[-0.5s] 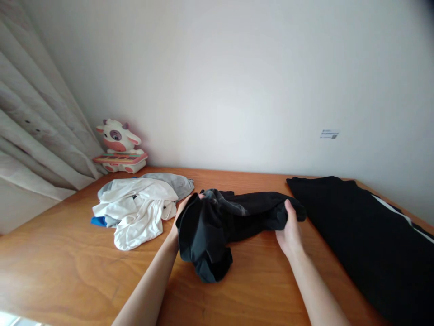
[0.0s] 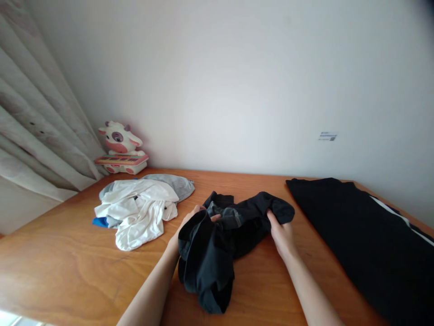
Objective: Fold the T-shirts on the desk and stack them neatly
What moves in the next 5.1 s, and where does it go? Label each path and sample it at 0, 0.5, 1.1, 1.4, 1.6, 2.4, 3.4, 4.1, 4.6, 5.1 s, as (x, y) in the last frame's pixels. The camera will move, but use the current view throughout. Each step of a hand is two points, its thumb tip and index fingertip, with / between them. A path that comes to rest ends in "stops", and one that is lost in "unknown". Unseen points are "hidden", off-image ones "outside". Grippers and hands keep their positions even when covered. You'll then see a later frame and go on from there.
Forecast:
black T-shirt with grey marbled band: (224, 237) (221, 232) (218, 226) (217, 227) (217, 229) (231, 207) (240, 248) (243, 253) (246, 255) (246, 232)
right hand: (266, 209)/(267, 204) (269, 214)/(273, 217) (280, 185)/(287, 178) (264, 223)/(279, 239) (249, 232)/(256, 243) (241, 230)/(237, 223) (305, 267)/(304, 261) (333, 256)/(329, 249) (324, 291)/(324, 280) (337, 265)/(364, 272)

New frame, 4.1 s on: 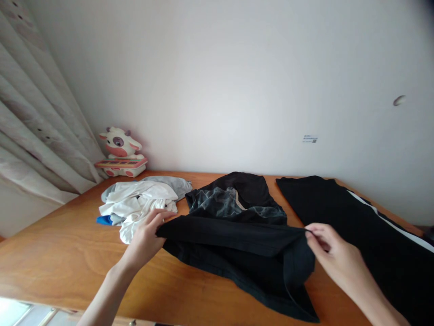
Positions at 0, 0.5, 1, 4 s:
black T-shirt with grey marbled band: (236, 237) (239, 240) (238, 220) (242, 227)
left hand: (161, 234)/(174, 219) (177, 225)/(182, 222) (160, 226)/(165, 220) (184, 208)/(182, 215)
right hand: (309, 235)/(307, 231) (304, 267)/(305, 258) (313, 243)/(333, 246) (318, 249)/(314, 246)

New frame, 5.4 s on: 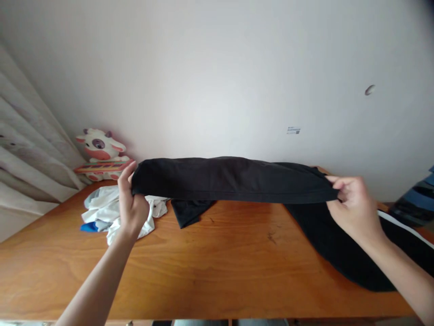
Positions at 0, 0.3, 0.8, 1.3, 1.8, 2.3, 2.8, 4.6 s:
black T-shirt with grey marbled band: (232, 181) (237, 214) (237, 229) (239, 242) (240, 238) (239, 234) (230, 235) (231, 231)
left hand: (145, 191)/(142, 168) (147, 243)/(164, 241) (141, 260)/(142, 263) (178, 228)/(173, 228) (218, 235)/(226, 233) (191, 216)/(193, 213) (159, 179)/(162, 175) (179, 192)/(183, 200)
right hand: (319, 197)/(325, 192) (328, 244)/(327, 241) (335, 254)/(336, 246) (299, 251)/(303, 254) (238, 205)/(239, 206) (228, 208)/(229, 209) (229, 208)/(229, 211) (258, 191)/(260, 190)

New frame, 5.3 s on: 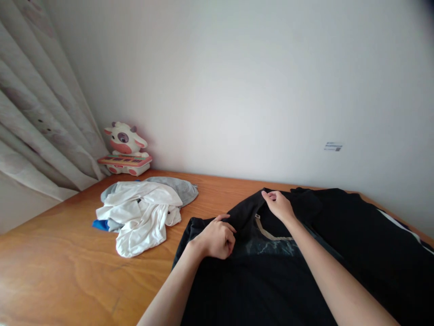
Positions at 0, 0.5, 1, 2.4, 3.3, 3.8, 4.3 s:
black T-shirt with grey marbled band: (258, 263) (255, 262) (254, 261) (252, 254) (248, 255) (246, 254) hidden
left hand: (224, 247)/(227, 256) (231, 233)/(236, 232) (215, 208)/(217, 209) (237, 219)/(236, 210) (192, 193)/(189, 187) (198, 183)/(197, 183) unknown
right hand: (263, 192)/(266, 196) (261, 200)/(268, 205) (279, 202)/(274, 208) (257, 213)/(257, 208) unknown

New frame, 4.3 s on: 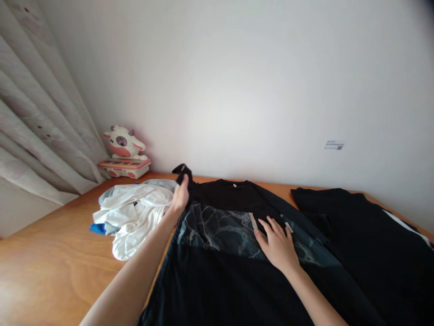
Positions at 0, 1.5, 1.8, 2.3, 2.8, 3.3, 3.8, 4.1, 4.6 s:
right hand: (257, 231)/(259, 221) (243, 211)/(246, 200) (240, 208)/(243, 197) (228, 213)/(228, 211) (231, 204)/(228, 202) (234, 206)/(233, 203) (232, 213)/(234, 205) (235, 212)/(236, 205) (258, 211)/(257, 207)

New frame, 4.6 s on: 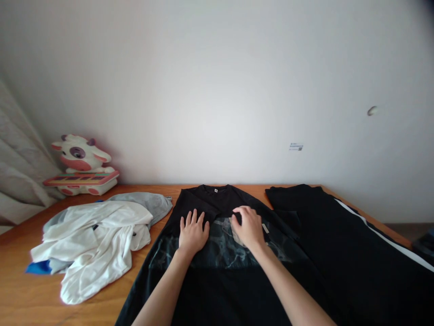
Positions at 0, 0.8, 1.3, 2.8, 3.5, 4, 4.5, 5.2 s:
left hand: (206, 223)/(203, 212) (207, 223)/(203, 213) (206, 223)/(203, 213) (207, 223)/(204, 213) (238, 198)/(234, 194) (254, 190)/(249, 188) unknown
right hand: (236, 216)/(234, 211) (280, 198)/(288, 206) unknown

